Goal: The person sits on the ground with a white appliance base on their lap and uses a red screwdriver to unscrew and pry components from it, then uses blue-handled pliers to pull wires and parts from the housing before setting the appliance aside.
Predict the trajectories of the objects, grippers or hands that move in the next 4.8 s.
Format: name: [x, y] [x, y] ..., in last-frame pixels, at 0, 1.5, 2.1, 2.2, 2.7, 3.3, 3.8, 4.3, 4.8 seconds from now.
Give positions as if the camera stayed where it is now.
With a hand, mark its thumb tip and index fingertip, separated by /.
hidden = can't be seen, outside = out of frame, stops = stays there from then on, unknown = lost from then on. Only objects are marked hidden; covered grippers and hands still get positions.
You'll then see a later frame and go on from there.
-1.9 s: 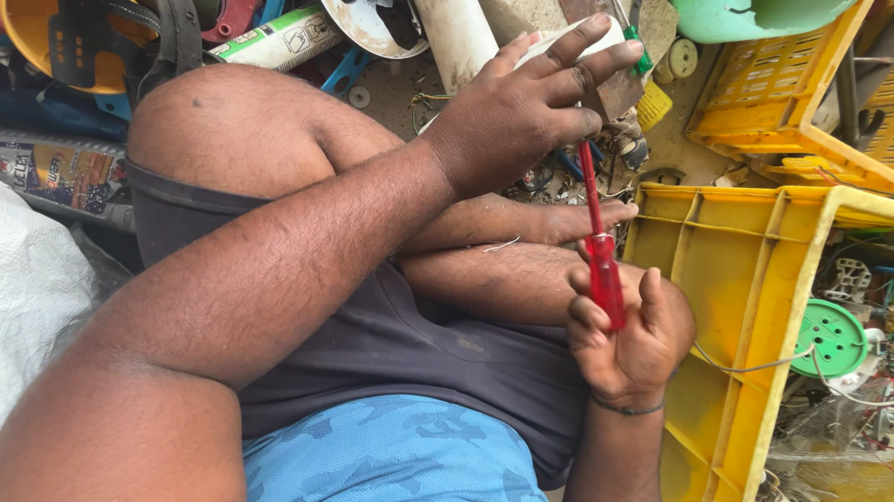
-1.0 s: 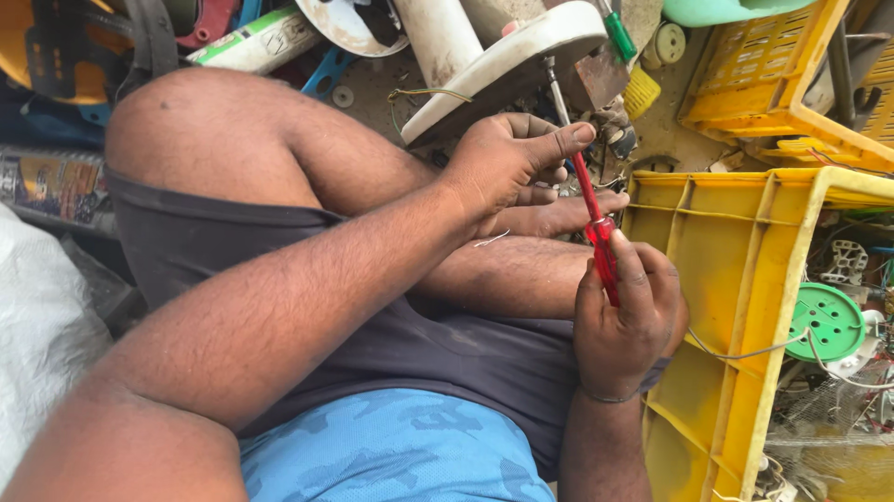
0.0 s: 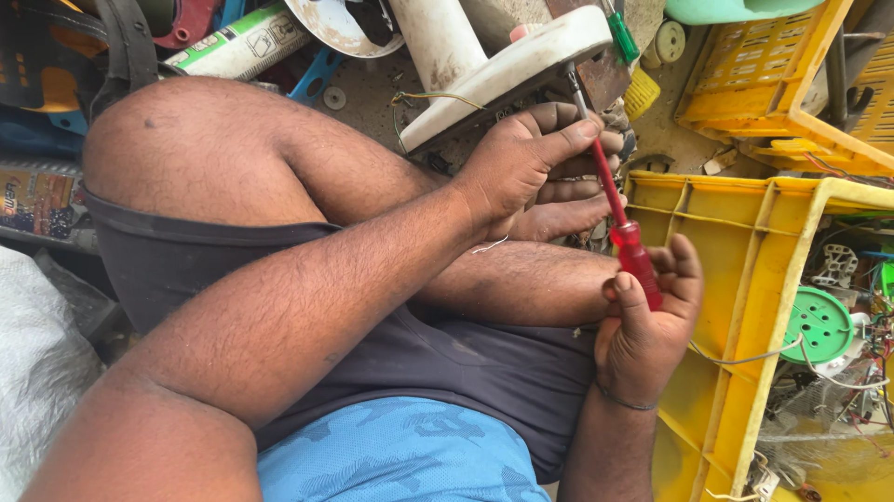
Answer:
red screwdriver: [612, 195] outside outside outside outside [506, 28] [466, 146] [608, 166] [590, 217]
white appliance base with column: [494, 72] [510, 67] [513, 67] [512, 67] [515, 68] [514, 64] [524, 79] [572, 78] [514, 55]
grey vented cover plate: [503, 102] [538, 87] [538, 89] [538, 88] [546, 105] [625, 155] [724, 101] [663, 106] [663, 106]
left hand: [588, 128]/[599, 132] [511, 16]/[507, 28] [511, 12]/[506, 27] [511, 13]/[507, 26] [524, 24]/[511, 27] [549, 95]/[517, 20] [486, 23]/[507, 39] [602, 152]/[596, 91] [495, 86]/[524, 29]
right hand: [620, 278]/[668, 240] [591, 73]/[582, 78] [572, 79]/[595, 69] [576, 88]/[599, 74] [574, 108]/[599, 98] [719, 195]/[737, 183] [701, 181]/[727, 164] [603, 251]/[596, 212] [610, 265]/[598, 232]

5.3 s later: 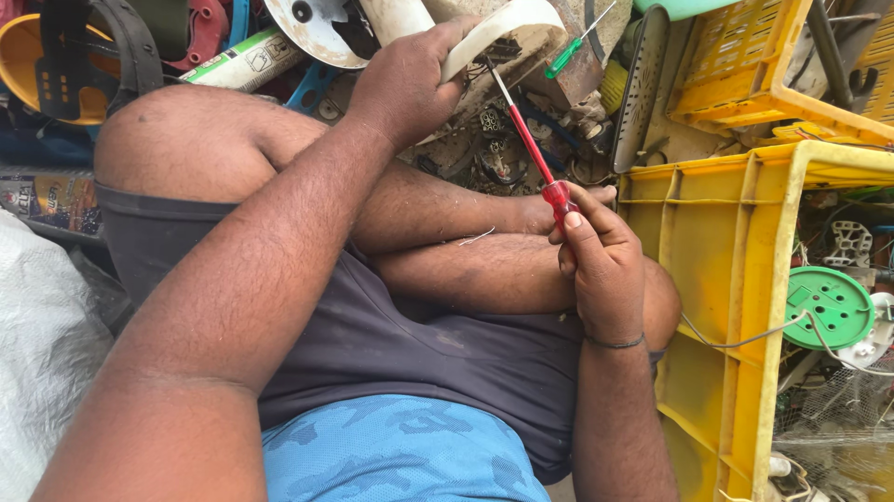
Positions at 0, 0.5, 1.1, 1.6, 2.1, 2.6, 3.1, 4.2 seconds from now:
left hand: [451, 79]/[478, 18] [457, 79]/[481, 16] [463, 77]/[480, 14] [464, 80]/[480, 21] [462, 80]/[472, 35] [463, 80]/[476, 32] [477, 72]/[479, 31] [488, 71]/[482, 14]
right hand: [571, 215]/[560, 187] [573, 213]/[561, 186] [575, 215]/[561, 189] [578, 214]/[563, 188] [582, 214]/[565, 188] [583, 214]/[564, 190] [591, 210]/[555, 204] [555, 219]/[574, 179]

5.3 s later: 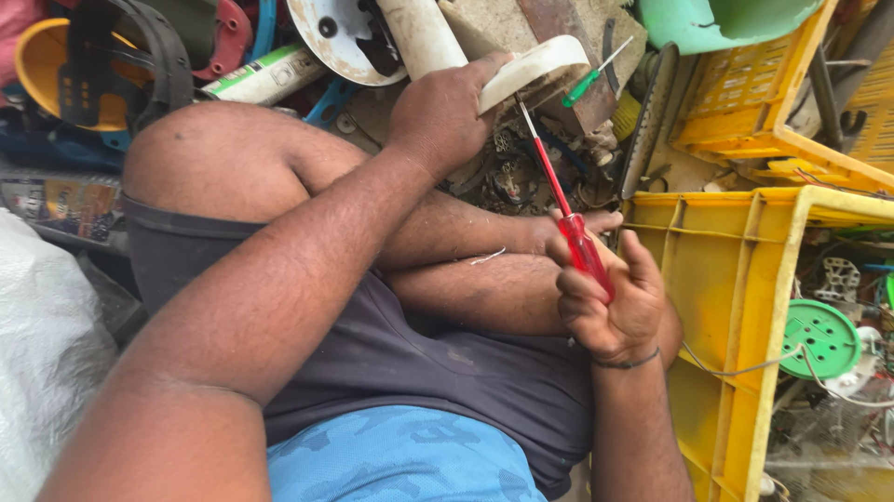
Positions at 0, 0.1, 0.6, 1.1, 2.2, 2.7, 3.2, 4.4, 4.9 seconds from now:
right hand: [624, 228]/[571, 208] [599, 229]/[554, 209] [633, 244]/[604, 201] [582, 252]/[601, 206] [571, 247]/[574, 217] [626, 240]/[592, 207] [588, 255]/[606, 208] [572, 255]/[575, 215] [619, 246]/[586, 210]

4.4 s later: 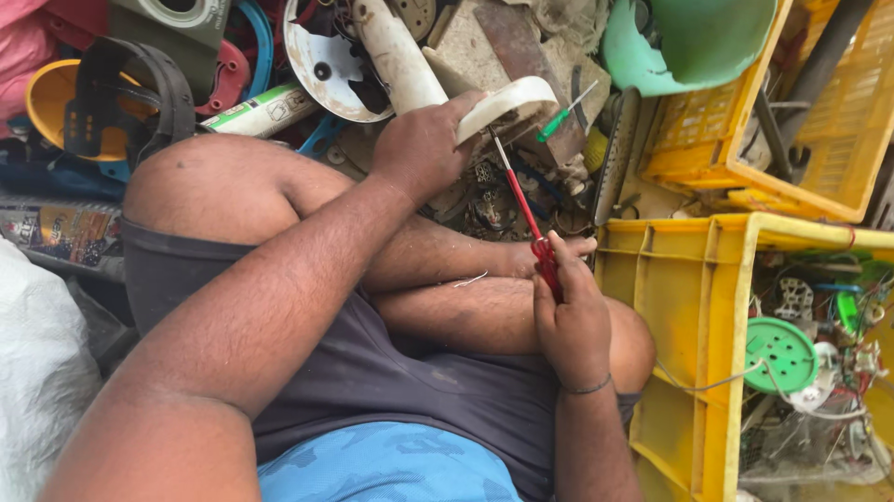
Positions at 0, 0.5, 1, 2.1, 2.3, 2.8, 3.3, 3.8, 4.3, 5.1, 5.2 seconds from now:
red screwdriver: [529, 220] [546, 220] [546, 220] [544, 221] [537, 217] [531, 222] [530, 220] [533, 228] [579, 226] [527, 248] [526, 248]
white appliance base with column: [472, 119] [472, 119] [472, 117] [458, 130] [458, 130] [458, 130] [458, 130] [458, 130] [447, 119] [426, 104] [440, 105]
left hand: [478, 136]/[487, 94] [474, 141]/[486, 94] [475, 139]/[482, 92] [524, 216]/[510, 190] [546, 200]/[537, 219] [533, 203]/[545, 194] [528, 200]/[536, 202] [536, 217]/[539, 210] [590, 108]/[591, 82] [414, 163]/[407, 110] [438, 171]/[421, 108]
right hand: [544, 278]/[546, 241] [585, 269]/[555, 236] [594, 257]/[560, 241] [553, 268]/[594, 235] [545, 268]/[575, 235] [570, 266]/[544, 266] [546, 266]/[545, 247] [543, 278]/[543, 257] [581, 268]/[574, 256] [543, 288]/[533, 267] [543, 287]/[533, 267]

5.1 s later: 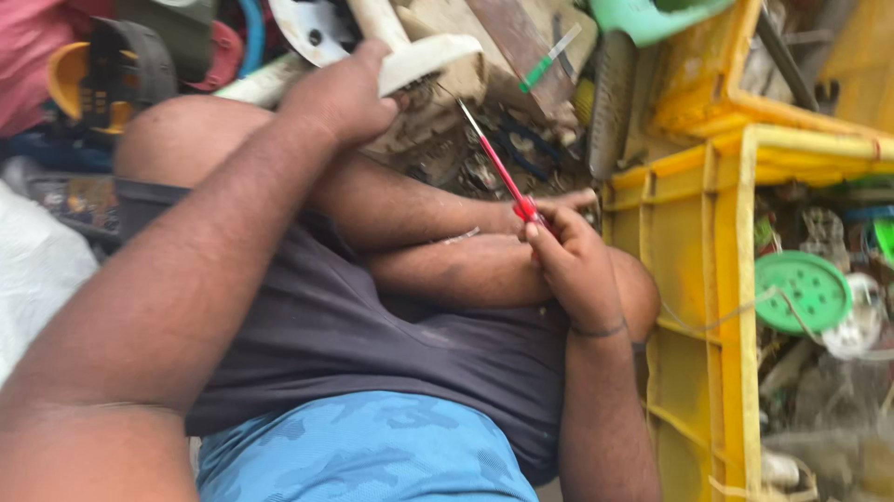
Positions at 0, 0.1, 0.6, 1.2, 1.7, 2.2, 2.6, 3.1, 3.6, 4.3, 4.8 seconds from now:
red screwdriver: [510, 185] [510, 186] [510, 168] [498, 166] [495, 166] [485, 163] [488, 165] [490, 148] [501, 151] [494, 157] [489, 153]
white appliance base with column: [408, 61] [421, 59] [427, 60] [425, 65] [426, 66] [423, 62] [424, 64] [427, 60] [426, 62] [421, 59] [418, 55]
left hand: [389, 107]/[379, 56] [412, 111]/[390, 50] [424, 78]/[437, 39] [422, 81]/[432, 47] [411, 85]/[426, 48] [421, 77]/[427, 42] [408, 81]/[426, 46] [411, 74]/[433, 31] [406, 80]/[431, 36] [402, 79]/[428, 30] [405, 75]/[426, 29]
right hand: [529, 225]/[519, 206] [529, 224]/[520, 207] [533, 206]/[521, 193] [525, 206]/[511, 193] [532, 193]/[509, 191] [505, 214]/[505, 184] [531, 204]/[504, 189] [511, 189]/[530, 147] [540, 192]/[510, 174] [520, 195]/[497, 179] [534, 190]/[512, 171]

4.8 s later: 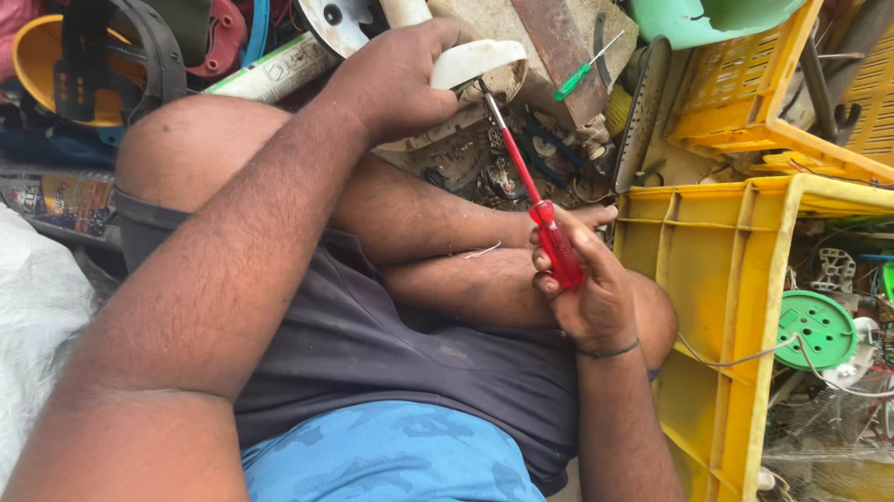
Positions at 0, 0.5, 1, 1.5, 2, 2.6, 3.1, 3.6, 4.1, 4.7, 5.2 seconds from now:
red screwdriver: [528, 181] [539, 176] [539, 178] [538, 179] [549, 172] [528, 177] [527, 176] [531, 167] [520, 184] [538, 167] [507, 212]
white appliance base with column: [454, 60] [470, 53] [463, 56] [464, 57] [470, 55] [468, 56] [469, 56] [475, 55] [475, 65] [485, 83] [487, 96]
left hand: [450, 96]/[476, 44] [471, 91]/[487, 51] [452, 91]/[482, 42] [454, 90]/[487, 36] [453, 92]/[483, 46] [458, 94]/[492, 50] [454, 93]/[487, 37] [455, 89]/[486, 37] [457, 97]/[490, 46] [469, 114]/[492, 63] [469, 128]/[497, 70]
right hand: [575, 228]/[549, 201] [564, 210]/[584, 168] [572, 229]/[550, 192] [582, 232]/[563, 194] [552, 214]/[562, 185] [525, 205]/[545, 195] [529, 176]/[516, 180] [520, 175]/[539, 175] [518, 173]/[509, 175] [522, 168]/[537, 165] [526, 204]/[532, 187]

